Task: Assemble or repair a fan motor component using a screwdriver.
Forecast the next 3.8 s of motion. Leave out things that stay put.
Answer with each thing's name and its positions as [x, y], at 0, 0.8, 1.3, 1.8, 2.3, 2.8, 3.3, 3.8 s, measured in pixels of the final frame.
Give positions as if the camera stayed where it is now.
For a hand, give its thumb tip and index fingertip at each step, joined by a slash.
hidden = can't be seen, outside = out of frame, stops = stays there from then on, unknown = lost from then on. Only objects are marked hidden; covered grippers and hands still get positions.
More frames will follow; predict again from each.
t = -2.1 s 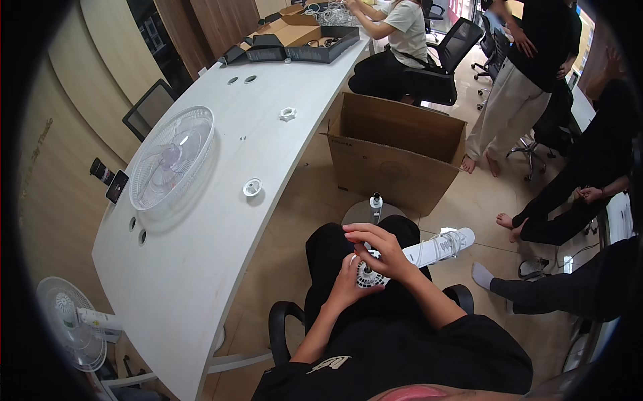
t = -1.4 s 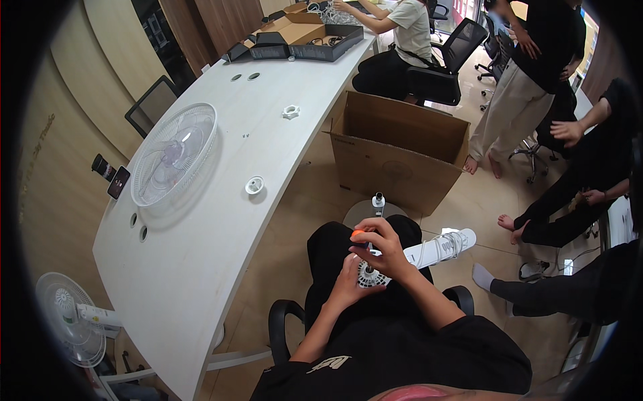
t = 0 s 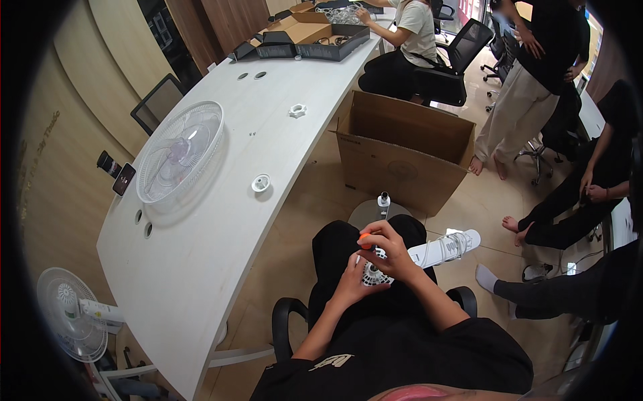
white fan motor with control column: [419, 256] [420, 254] [421, 254] [420, 254] [421, 255] [397, 264] [397, 263] hidden
right hand: [363, 252]/[358, 241] [363, 249]/[359, 237] [362, 252]/[361, 238] [362, 253]/[359, 236] [366, 250]/[359, 237] [371, 246]/[369, 232] [378, 242]/[372, 229] [377, 242]/[370, 229]

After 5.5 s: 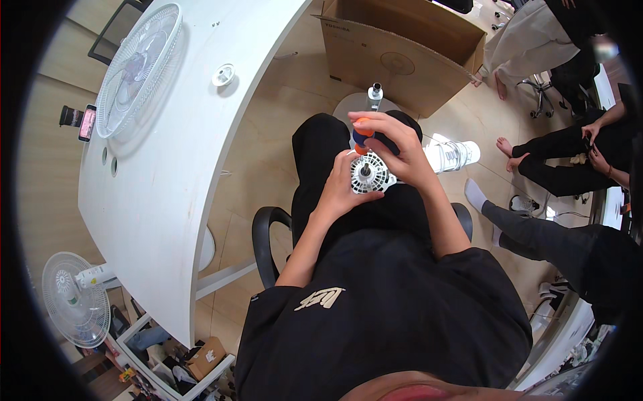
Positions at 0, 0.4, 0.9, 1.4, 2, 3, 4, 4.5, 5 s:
white fan motor with control column: [432, 158] [429, 160] [413, 163] [398, 167] [407, 163] [405, 164] [399, 165] [410, 161] [413, 160]
orange and blue screwdriver: [361, 142] [363, 141] [362, 141] [378, 133] [379, 165] [375, 168] [365, 176] [360, 181] [365, 174]
right hand: [364, 147]/[358, 127] [366, 143]/[358, 124] [364, 147]/[359, 123] [383, 137]/[381, 110] [382, 166]/[380, 140] [376, 172]/[379, 154] [370, 180]/[361, 166] [367, 181]/[352, 164] [363, 177]/[356, 159]

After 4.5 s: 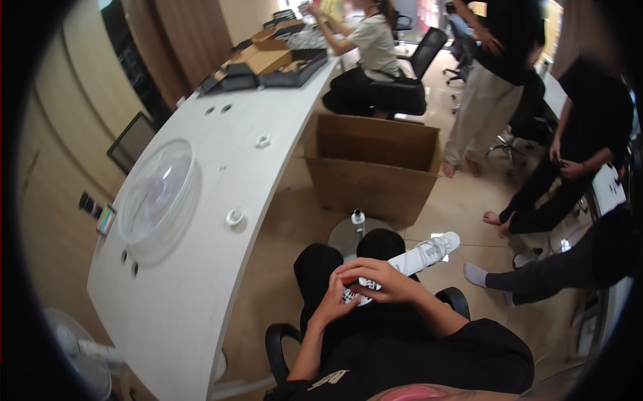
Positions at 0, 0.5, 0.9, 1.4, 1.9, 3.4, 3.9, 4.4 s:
white fan motor with control column: [399, 267] [401, 265] [402, 263] [407, 267] [393, 268] [391, 273] stops
orange and blue screwdriver: [351, 289] [354, 283] [355, 282] [357, 287] [359, 282] [358, 283] [362, 280] [362, 277]
left hand: [360, 301]/[349, 270] [363, 297]/[347, 266] [362, 294]/[346, 263] [364, 298]/[347, 268] [370, 297]/[354, 262] [378, 299]/[359, 264] stops
right hand: [357, 289]/[341, 277] [354, 286]/[344, 273] [355, 285]/[345, 272] [357, 290]/[351, 275] [362, 282]/[357, 269] [360, 284]/[351, 271] [361, 282]/[350, 266] [362, 283]/[353, 265]

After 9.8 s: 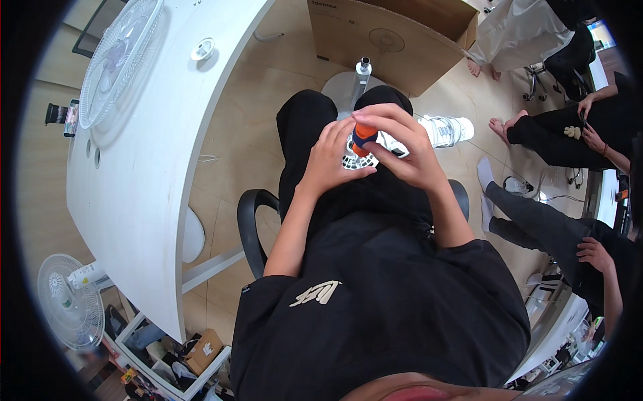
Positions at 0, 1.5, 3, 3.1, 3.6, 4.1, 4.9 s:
white fan motor with control column: [397, 145] [392, 142] [375, 142] [379, 143] [383, 147] [425, 148] [423, 145]
orange and blue screwdriver: [361, 145] [359, 141] [393, 152] [398, 155] stops
small metal screw: hidden hidden outside outside hidden hidden [312, 9]
left hand: [374, 170]/[357, 122] [372, 169]/[354, 120] [342, 107]/[333, 72] [314, 51]/[305, 30] [198, 10]/[201, 5] [196, 8]/[196, 12] [301, 9]/outside
right hand: [364, 151]/[358, 123] [362, 146]/[357, 116] [369, 121]/[367, 111] [370, 122]/[369, 112] [369, 127]/[370, 117] [374, 131]/[378, 120] [375, 127]/[378, 114]

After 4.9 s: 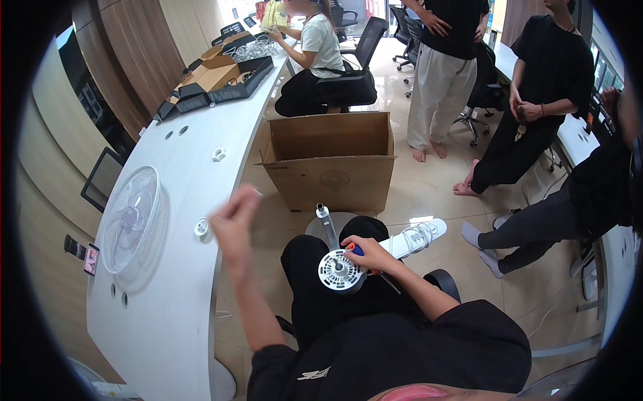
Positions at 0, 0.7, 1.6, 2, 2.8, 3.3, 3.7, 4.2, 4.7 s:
white fan motor with control column: [389, 250] [390, 249] [385, 246] [359, 266] [375, 249] stops
orange and blue screwdriver: [373, 270] [370, 272] [381, 272] [372, 266] [369, 258] stops
small metal screw: [258, 193] [342, 248] [320, 263] [329, 272] [330, 273] [331, 273] [328, 272] hidden hidden
left hand: [252, 194]/[249, 186] [341, 249]/[341, 244] [316, 267]/[316, 263] [323, 277]/[324, 272] [323, 281]/[325, 271] [323, 283]/[327, 270] [324, 282]/[323, 271] [327, 283]/[326, 276] [326, 283]/[325, 275]
right hand: [344, 255]/[344, 244] [344, 252]/[347, 246] [346, 256]/[347, 253] [352, 266]/[353, 263] stops

